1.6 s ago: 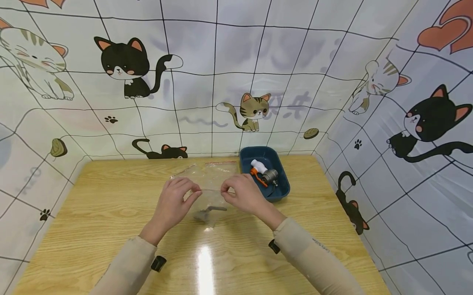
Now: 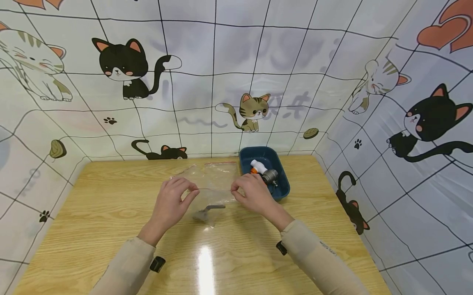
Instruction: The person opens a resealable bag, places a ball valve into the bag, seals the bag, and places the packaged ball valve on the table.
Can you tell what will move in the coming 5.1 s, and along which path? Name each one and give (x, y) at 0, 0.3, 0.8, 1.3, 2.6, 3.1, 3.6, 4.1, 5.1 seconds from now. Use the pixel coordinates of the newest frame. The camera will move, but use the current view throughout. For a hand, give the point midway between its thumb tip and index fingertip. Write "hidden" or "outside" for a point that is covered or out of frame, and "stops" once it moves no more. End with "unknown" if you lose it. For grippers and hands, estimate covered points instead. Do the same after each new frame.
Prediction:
right hand: (235, 193) (232, 192) (207, 192) (207, 189) (228, 193) (235, 192) (236, 192) (236, 193) (223, 206)

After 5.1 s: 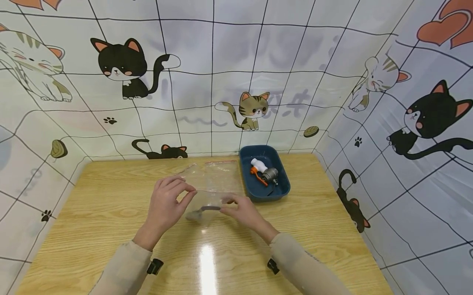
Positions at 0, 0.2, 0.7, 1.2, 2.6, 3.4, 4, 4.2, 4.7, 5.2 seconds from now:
clear resealable bag containing a blue-handled metal valve: (207, 209) (206, 209) (206, 207) (213, 210) (279, 227) (284, 225) (284, 218) stops
clear resealable bag with red strip: (191, 177) (191, 177) (191, 177) (191, 177) (191, 177) (191, 177) (191, 177) (190, 183) (195, 187) (198, 196)
left hand: (197, 194) (197, 194) (195, 194) (196, 195) (197, 204) (194, 207) (200, 205) (200, 205) (197, 214) (193, 199)
right hand: (223, 205) (220, 206) (221, 203) (231, 199) (295, 218) (299, 207) (249, 212) (235, 211) (220, 204) (220, 205)

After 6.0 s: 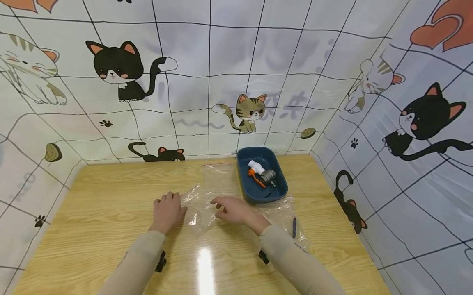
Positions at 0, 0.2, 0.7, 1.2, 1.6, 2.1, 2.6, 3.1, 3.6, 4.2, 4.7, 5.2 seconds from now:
clear resealable bag with red strip: (198, 209) (199, 210) (200, 207) (202, 208) (205, 210) (209, 212) (212, 214) (214, 210) (207, 210) stops
left hand: (184, 202) (182, 201) (183, 196) (192, 192) (202, 193) (206, 193) (206, 190) (205, 190) (206, 191) (206, 197) (206, 201) (205, 196)
right hand: (216, 209) (216, 209) (216, 207) (216, 192) (211, 188) (209, 192) (209, 195) (212, 192) (207, 192) (207, 196) (211, 195) (214, 198)

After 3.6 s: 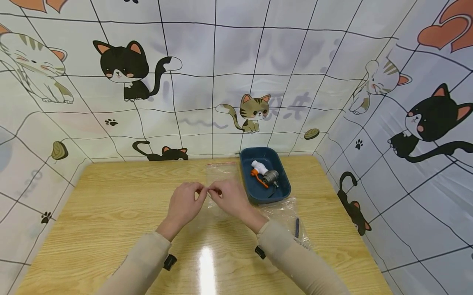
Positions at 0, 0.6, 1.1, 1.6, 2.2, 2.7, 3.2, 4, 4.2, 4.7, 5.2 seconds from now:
left hand: (209, 190) (210, 196) (209, 200) (209, 195) (211, 196) (212, 197) (210, 194) (207, 196) stops
right hand: (210, 192) (210, 195) (215, 194) (217, 197) (217, 197) (217, 196) (216, 196) (220, 196) (224, 196) (230, 197) (225, 199)

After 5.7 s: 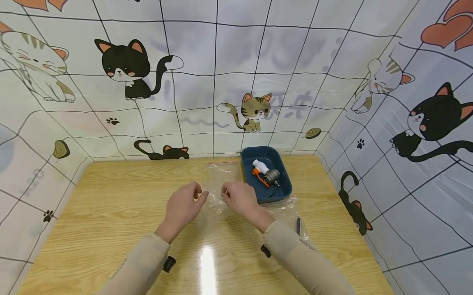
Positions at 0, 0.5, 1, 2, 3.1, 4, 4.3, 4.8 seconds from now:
clear resealable bag with red strip: (212, 211) (209, 215) (208, 215) (196, 219) stops
white ball valve with orange handle: (260, 169) (260, 169) (260, 169) (260, 169) (254, 174) (251, 173) (251, 173) (253, 166)
left hand: (207, 194) (209, 206) (205, 207) (204, 203) (205, 205) (207, 204) (206, 205) (207, 201)
right hand: (224, 195) (218, 196) (224, 197) (247, 179) (263, 187) (257, 173) (257, 173) (259, 165)

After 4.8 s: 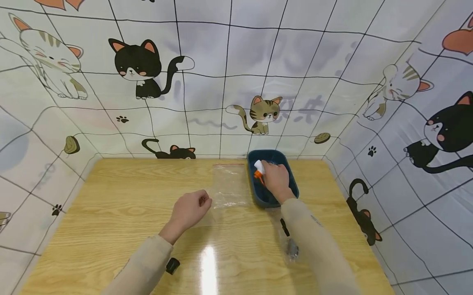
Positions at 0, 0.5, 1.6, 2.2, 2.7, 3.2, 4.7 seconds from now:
clear resealable bag with red strip: (201, 219) (201, 217) (209, 216) (211, 216) stops
white ball valve with orange handle: (260, 169) (247, 175) (223, 197) (221, 196) (219, 199) (217, 204) (211, 207)
left hand: (213, 203) (212, 199) (214, 200) (217, 200) (218, 199) (220, 198) (211, 188)
right hand: (266, 168) (250, 173) (226, 196) (223, 195) (221, 198) (217, 198) (218, 203)

